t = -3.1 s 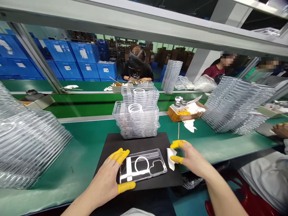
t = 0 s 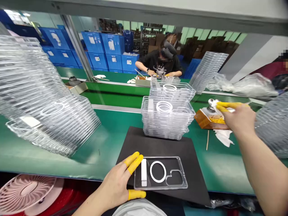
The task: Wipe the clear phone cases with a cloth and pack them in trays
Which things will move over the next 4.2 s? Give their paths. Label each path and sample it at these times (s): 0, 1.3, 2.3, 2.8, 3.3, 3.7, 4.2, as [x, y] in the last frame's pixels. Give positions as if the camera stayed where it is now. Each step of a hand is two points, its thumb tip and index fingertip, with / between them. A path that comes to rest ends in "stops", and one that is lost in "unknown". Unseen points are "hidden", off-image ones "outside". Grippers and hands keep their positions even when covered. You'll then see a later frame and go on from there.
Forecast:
clear phone case with white ring: [161, 173] [158, 172] [161, 172] [153, 157] [160, 194] [155, 196] [161, 196]
small white wiping cloth: [213, 104] [146, 180] [172, 169] [198, 160] [192, 159] [155, 176] [157, 211]
left hand: [143, 191]/[141, 155] [143, 194]/[141, 155] [143, 188]/[143, 160] [144, 168]/[140, 144] [136, 198]/[135, 174] outside/[139, 179] outside/[138, 177]
right hand: [221, 110]/[227, 110] [156, 181]/[148, 191] [177, 170]/[178, 167] [207, 160]/[202, 154] [203, 164]/[197, 156] [168, 188]/[157, 182] [173, 215]/[162, 214]

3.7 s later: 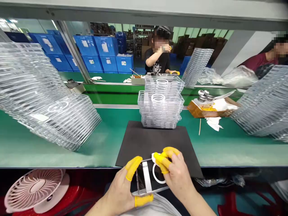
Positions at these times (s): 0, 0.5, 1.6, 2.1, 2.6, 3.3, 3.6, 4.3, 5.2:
clear phone case with white ring: [155, 175] [160, 173] [160, 173] [156, 181] [160, 180] [162, 181] [169, 176] [166, 173] [167, 170]
small white wiping cloth: [155, 158] [157, 185] [177, 177] [160, 166] [175, 175] [202, 176] [198, 170] [140, 183] [204, 156]
left hand: [148, 193]/[140, 161] [148, 194]/[140, 160] [153, 200]/[141, 155] [148, 203]/[130, 159] [147, 198]/[134, 158] [146, 199]/[132, 156] [141, 168]/[160, 191] [141, 167]/[162, 187] [146, 189]/[154, 183]
right hand: [166, 166]/[157, 162] [171, 186]/[162, 186] [186, 184]/[180, 184] [172, 171]/[165, 170] [183, 184]/[175, 179] [206, 180]/[208, 175] [200, 174]/[203, 168] [148, 184]/[137, 192] [208, 156]/[208, 151]

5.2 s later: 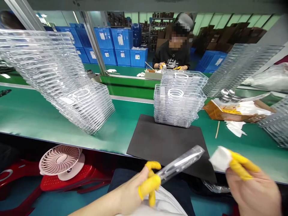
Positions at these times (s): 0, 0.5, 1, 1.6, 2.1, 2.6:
clear phone case with white ring: [178, 165] [174, 173] stops
small white wiping cloth: [220, 158] [152, 163] [206, 173] [197, 176] [202, 177] [200, 177]
left hand: [157, 179]/[162, 175] [159, 196]/[153, 155] [158, 190]/[148, 149] [158, 182]/[145, 146] [156, 185]/[150, 149] [156, 185]/[149, 148]
right hand: [227, 159]/[227, 154] [161, 165]/[150, 165] [215, 179]/[213, 173] [207, 189]/[202, 180] [210, 186]/[206, 179] [211, 191]/[206, 182]

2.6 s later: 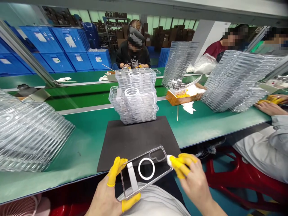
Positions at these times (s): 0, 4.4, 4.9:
small white wiping cloth: [170, 161] [177, 84] [168, 134]
right hand: [179, 168]/[174, 164] [177, 83]/[178, 83] [170, 132]/[169, 131]

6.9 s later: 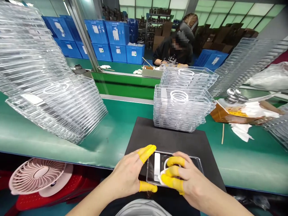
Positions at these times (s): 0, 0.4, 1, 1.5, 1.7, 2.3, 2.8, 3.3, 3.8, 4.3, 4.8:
small white wiping cloth: [162, 177] [171, 170] [164, 177] [180, 167] [160, 157] [195, 174] [189, 161] [189, 164] [180, 166] [175, 168] [181, 165]
left hand: [156, 189]/[155, 147] [155, 188]/[156, 149] [155, 184]/[157, 148] [155, 184]/[156, 149] [154, 182]/[156, 151] [154, 181]/[155, 153] [154, 180]/[155, 153] [154, 181]/[154, 154] [154, 183]/[155, 154] [153, 182]/[154, 151] [154, 184]/[156, 150]
right hand: [171, 177]/[164, 184] [177, 168]/[166, 170] [180, 178]/[168, 181] [187, 172]/[178, 170] [174, 165]/[165, 160] [201, 177]/[200, 174] [198, 168]/[194, 164] [196, 169]/[193, 165] [188, 170]/[184, 165] [191, 172]/[181, 164] [184, 170]/[174, 168]

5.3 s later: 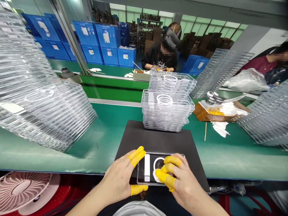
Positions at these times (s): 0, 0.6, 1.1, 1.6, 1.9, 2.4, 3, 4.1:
clear phone case with white ring: [162, 169] [164, 170] [157, 151] [164, 174] [163, 185] [167, 185] [162, 182] [161, 195]
small white wiping cloth: [157, 175] [181, 169] [218, 97] [191, 134] [163, 171] [137, 186] [157, 163] [163, 174]
left hand: [144, 182]/[146, 152] [146, 184]/[150, 156] [144, 162]/[142, 140] [146, 193]/[141, 154] [149, 211]/[142, 168] [154, 204]/[149, 171] [156, 211]/[143, 163] [150, 215]/[144, 177]
right hand: [171, 175]/[160, 175] [188, 164]/[183, 164] [224, 96]/[226, 96] unknown

